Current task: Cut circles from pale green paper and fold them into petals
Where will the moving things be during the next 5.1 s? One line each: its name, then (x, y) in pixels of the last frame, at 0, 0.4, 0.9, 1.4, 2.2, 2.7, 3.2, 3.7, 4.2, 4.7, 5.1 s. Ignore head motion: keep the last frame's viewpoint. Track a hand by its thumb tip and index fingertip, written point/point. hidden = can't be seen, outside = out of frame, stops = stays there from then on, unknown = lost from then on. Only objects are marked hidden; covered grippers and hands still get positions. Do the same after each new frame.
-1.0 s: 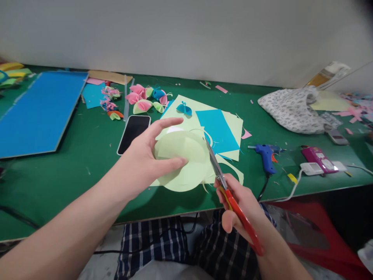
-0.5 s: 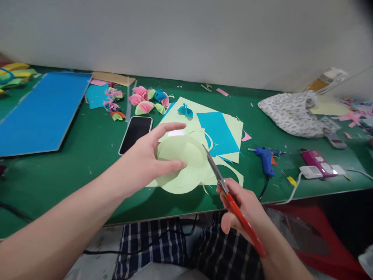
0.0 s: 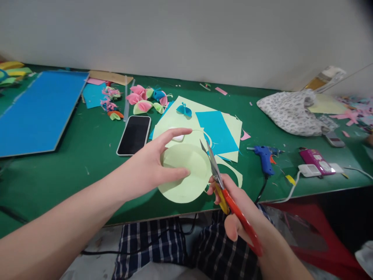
scissors with red and yellow handles: (222, 187) (222, 185) (223, 188) (229, 183) (229, 159) (229, 160) (239, 141) (224, 142) (217, 145) (214, 147) (220, 145)
pale green paper circle: (184, 173) (186, 173) (186, 173) (184, 171) (196, 169) (195, 164) (186, 149) (181, 150) (176, 150) (171, 136) (193, 152)
left hand: (193, 169)/(192, 133) (196, 169)/(195, 133) (196, 169)/(196, 133) (194, 168)/(195, 135) (202, 170)/(192, 144) (199, 162)/(184, 137) (188, 150)/(185, 139) (183, 147)/(177, 140) (175, 142)/(172, 141) (167, 134)/(157, 120) (191, 150)/(187, 144)
right hand: (204, 209)/(209, 185) (203, 209)/(211, 185) (204, 219)/(210, 188) (236, 214)/(217, 184) (209, 165)/(214, 156) (209, 166)/(216, 156) (221, 142)/(230, 134) (215, 146)/(226, 142) (213, 151)/(219, 142) (216, 148)/(218, 146) (202, 153)/(203, 146)

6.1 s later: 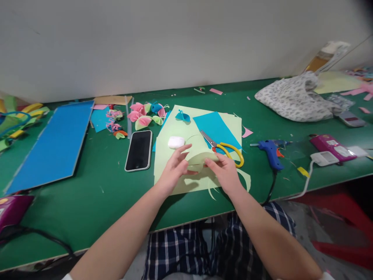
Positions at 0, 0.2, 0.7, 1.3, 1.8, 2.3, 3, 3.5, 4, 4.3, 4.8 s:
pale green paper circle: (199, 159) (197, 158) (199, 160) (213, 145) (220, 133) (217, 129) (219, 134) (218, 139) (211, 133) (209, 131) (217, 129)
left hand: (193, 158)/(191, 146) (197, 162)/(189, 146) (198, 164)/(196, 158) (209, 147)/(211, 146) (215, 132)/(215, 139) (212, 132)/(212, 136) (213, 134)/(211, 141) (216, 135)/(214, 140) (210, 125)/(203, 131) (208, 124)/(203, 129) (210, 128)/(208, 125)
right hand: (204, 158)/(202, 163) (200, 161)/(200, 163) (199, 165)/(206, 147) (213, 149)/(228, 118) (220, 137)/(238, 103) (219, 136)/(232, 104) (224, 131)/(238, 104) (218, 136)/(229, 108) (220, 135)/(210, 134) (228, 129)/(229, 118) (221, 132)/(221, 136)

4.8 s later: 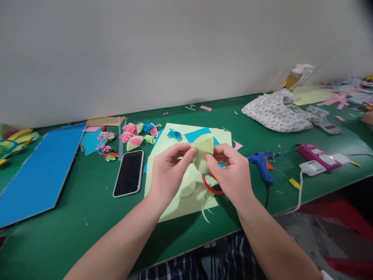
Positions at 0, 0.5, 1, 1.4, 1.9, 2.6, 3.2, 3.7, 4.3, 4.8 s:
pale green paper circle: (202, 151) (194, 145) (205, 153) (205, 155) (206, 160) (205, 161) (202, 159) (201, 164) (201, 167) (204, 160)
left hand: (195, 151)/(194, 148) (196, 149)/(196, 150) (202, 155)/(201, 156) (201, 157)/(200, 158) (202, 159)/(201, 157) (205, 155)/(206, 150) (198, 153)/(195, 153) (198, 153)/(195, 154) (200, 151)/(199, 155) (207, 158)/(204, 148)
right hand: (207, 154)/(207, 157) (201, 159)/(198, 154) (210, 154)/(210, 154) (209, 156)/(207, 154) (212, 158)/(209, 155) (222, 159)/(209, 161) (208, 157)/(206, 153) (213, 160)/(205, 161) (215, 160)/(203, 165) (217, 159)/(204, 162)

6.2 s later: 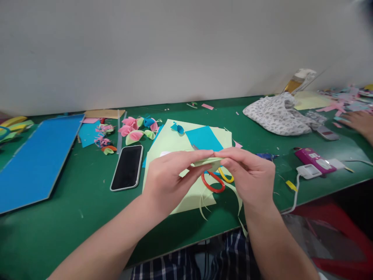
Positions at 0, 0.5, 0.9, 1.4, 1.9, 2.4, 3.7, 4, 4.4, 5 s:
pale green paper circle: (209, 163) (209, 164) (209, 162) (209, 160) (204, 155) (201, 155) (203, 153) (206, 153) (207, 153) (204, 150)
left hand: (210, 164)/(214, 157) (208, 164)/(213, 159) (210, 164)/(214, 157) (207, 160)/(208, 154) (204, 154)/(201, 148) (204, 153)/(201, 143) (202, 150)/(198, 146) (204, 152)/(201, 151) (204, 155)/(199, 162) (207, 154)/(202, 155)
right hand: (218, 158)/(214, 155) (219, 159)/(215, 159) (217, 159)/(217, 155) (214, 156)/(214, 156) (206, 157)/(208, 162) (201, 162)/(208, 165) (207, 154)/(208, 140) (209, 153)/(214, 136) (212, 152)/(218, 135) (207, 154)/(212, 136)

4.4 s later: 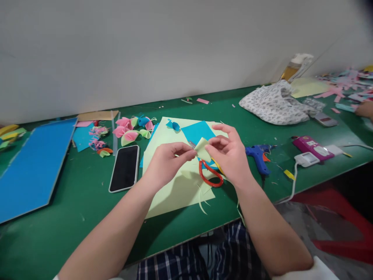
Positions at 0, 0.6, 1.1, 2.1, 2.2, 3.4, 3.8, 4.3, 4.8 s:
scissors with red and yellow handles: (207, 166) (207, 166) (207, 166) (207, 166) (207, 166) (210, 159) (205, 217) (214, 203) hidden
pale green paper circle: (202, 149) (199, 145) (194, 154) (196, 152) (197, 152) (139, 189) (141, 193) (191, 207) (184, 194)
left hand: (199, 151)/(195, 158) (201, 150)/(197, 151) (194, 143)/(192, 147) (198, 146)/(195, 152) (201, 149)/(195, 156) (143, 193)/(141, 193) (146, 197)/(142, 198) (193, 211)/(191, 212) (186, 196)/(182, 196)
right hand: (206, 147)/(211, 129) (201, 150)/(206, 131) (198, 156)/(198, 136) (200, 155)/(200, 136) (201, 153)/(202, 135) (221, 171)/(217, 152) outside/(201, 197) (188, 218)/(202, 199) unknown

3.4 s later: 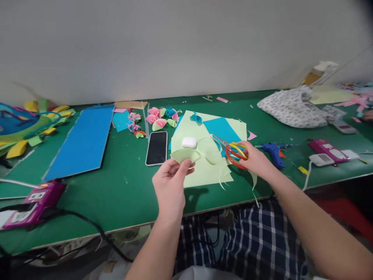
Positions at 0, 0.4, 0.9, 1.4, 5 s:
scissors with red and yellow handles: (229, 149) (233, 183) (241, 175) hidden (244, 152)
pale green paper circle: (185, 156) (190, 157) (219, 178) (212, 169) (242, 140)
left hand: (190, 158)/(185, 159) (194, 159)/(189, 160) (221, 181)/(218, 182) (216, 169)/(210, 172) unknown
right hand: (239, 160)/(236, 144) (230, 237)/(230, 169) (218, 184)/(229, 173) unknown

